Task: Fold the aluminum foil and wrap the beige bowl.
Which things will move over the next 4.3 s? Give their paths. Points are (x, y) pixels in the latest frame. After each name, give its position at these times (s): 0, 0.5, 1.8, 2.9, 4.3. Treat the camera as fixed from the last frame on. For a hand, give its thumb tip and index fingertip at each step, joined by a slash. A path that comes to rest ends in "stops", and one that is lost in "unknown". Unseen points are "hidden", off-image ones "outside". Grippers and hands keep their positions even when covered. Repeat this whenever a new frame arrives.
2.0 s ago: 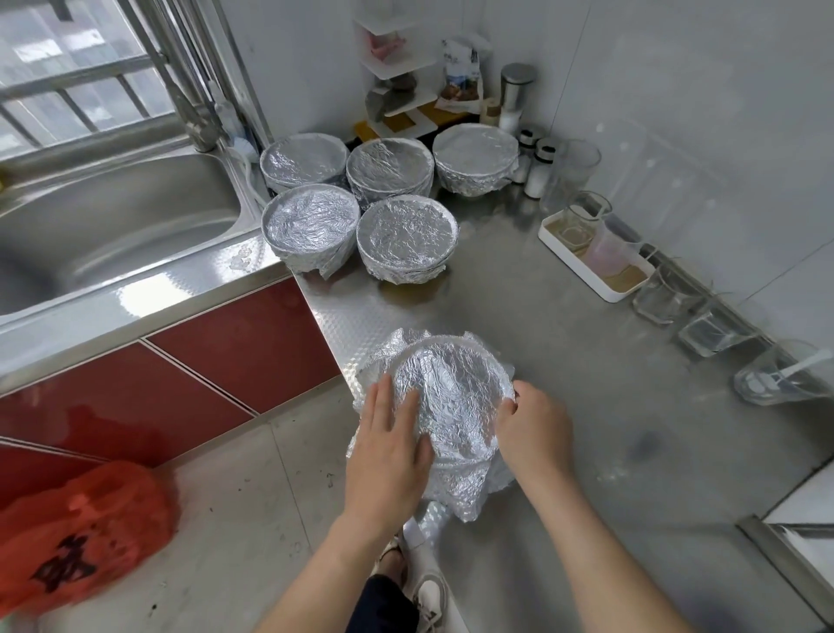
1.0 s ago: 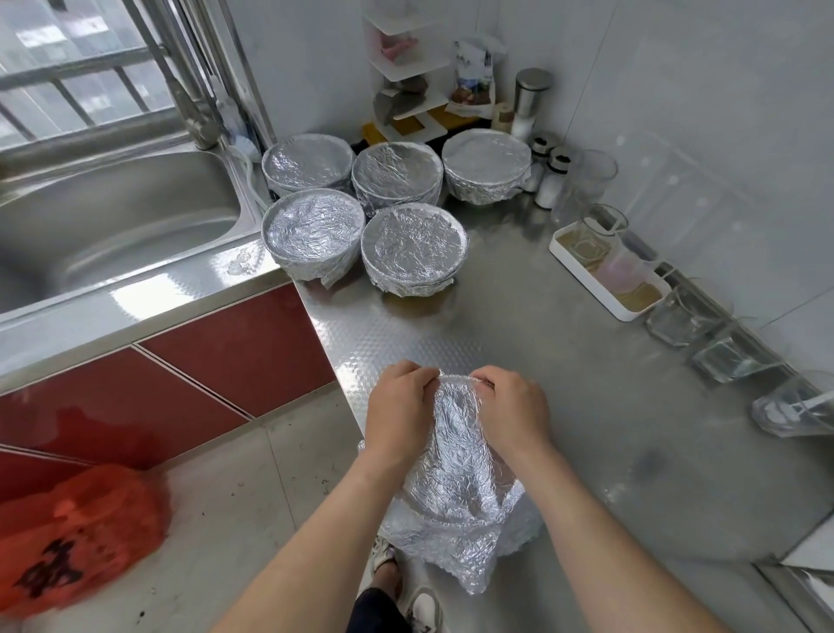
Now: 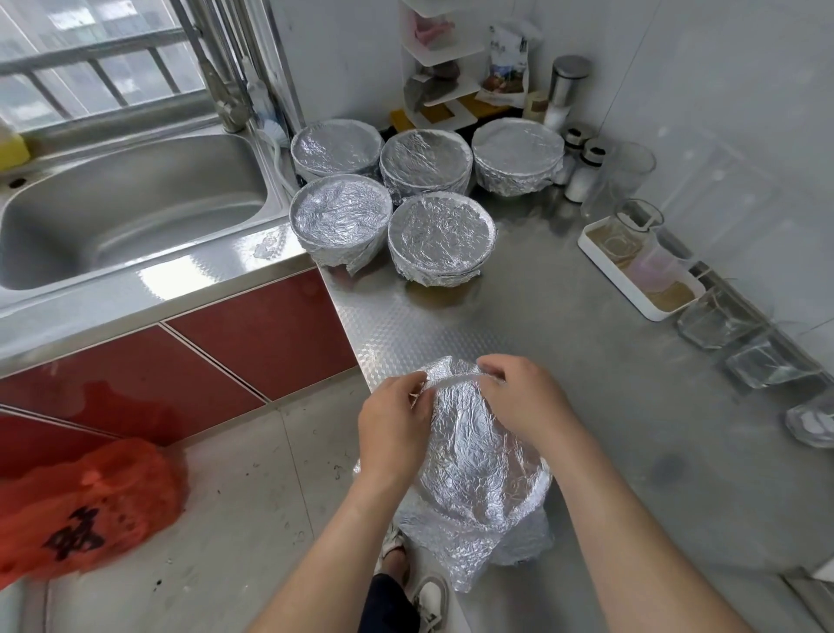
foil-covered bowl: (474, 454) (473, 460) (475, 455) (488, 438) (493, 440)
left hand: (428, 382)/(426, 374) (438, 377)/(447, 374) (469, 370)/(467, 358) (426, 389)/(434, 357) (454, 406)/(451, 367)
right hand: (482, 371)/(476, 363) (475, 381)/(465, 364) (494, 377)/(490, 357) (540, 404)/(533, 391) (524, 375)/(523, 364)

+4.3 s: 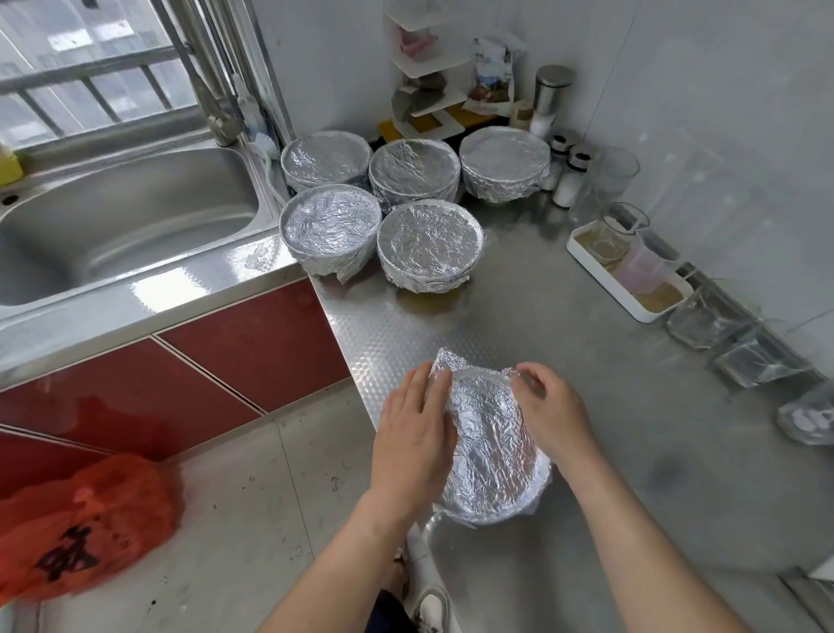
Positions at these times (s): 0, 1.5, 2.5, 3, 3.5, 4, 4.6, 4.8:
foil-covered bowl: (483, 444) (482, 450) (480, 463) (478, 441) (477, 438) (483, 439) stops
left hand: (444, 410)/(441, 371) (474, 376)/(469, 352) (481, 374)/(483, 371) (422, 414)/(414, 377) (416, 391)/(423, 366) (422, 395)/(430, 366) (421, 383)/(431, 368) (417, 390)/(432, 375)
right hand: (513, 377)/(513, 367) (514, 381)/(506, 376) (496, 384)/(486, 383) (522, 383)/(526, 367) (505, 362)/(518, 362) (486, 355)/(489, 376) (475, 364)/(477, 387) (468, 367)/(473, 387)

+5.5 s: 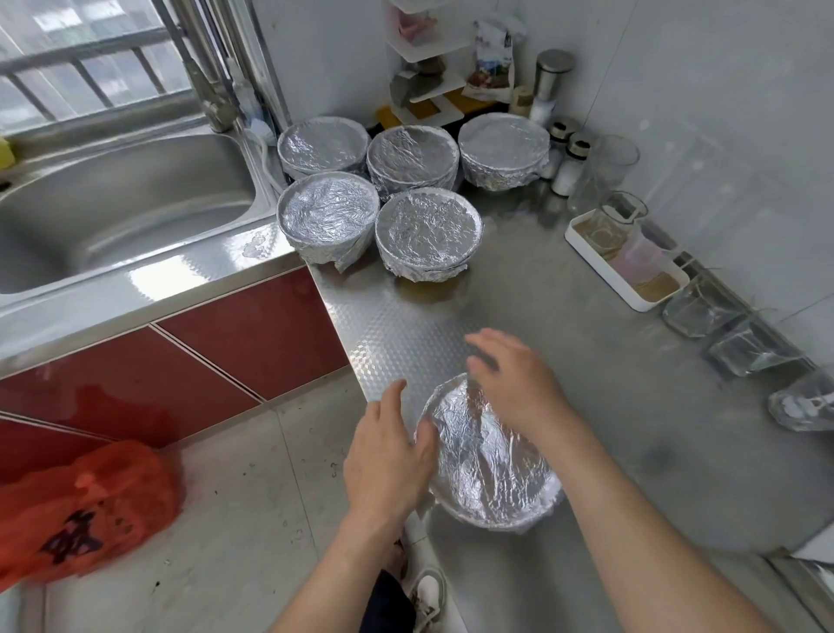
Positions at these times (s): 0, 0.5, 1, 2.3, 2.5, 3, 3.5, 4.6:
foil-covered bowl: (491, 452) (501, 451) (492, 440) (493, 408) (497, 411) (503, 398) (533, 303) (529, 204)
left hand: (425, 406)/(404, 368) (445, 388)/(454, 374) (425, 394)/(445, 380) (425, 374)/(427, 353) (437, 384)/(456, 375) (441, 387)/(462, 377) (493, 301)/(495, 289) (518, 244)/(509, 211)
right hand: (471, 356)/(467, 338) (557, 394)/(547, 383) (543, 359)/(519, 364) (605, 397)/(586, 400) (578, 451)/(551, 444) (566, 408)/(542, 400) (603, 314)/(581, 312) (580, 224)/(571, 224)

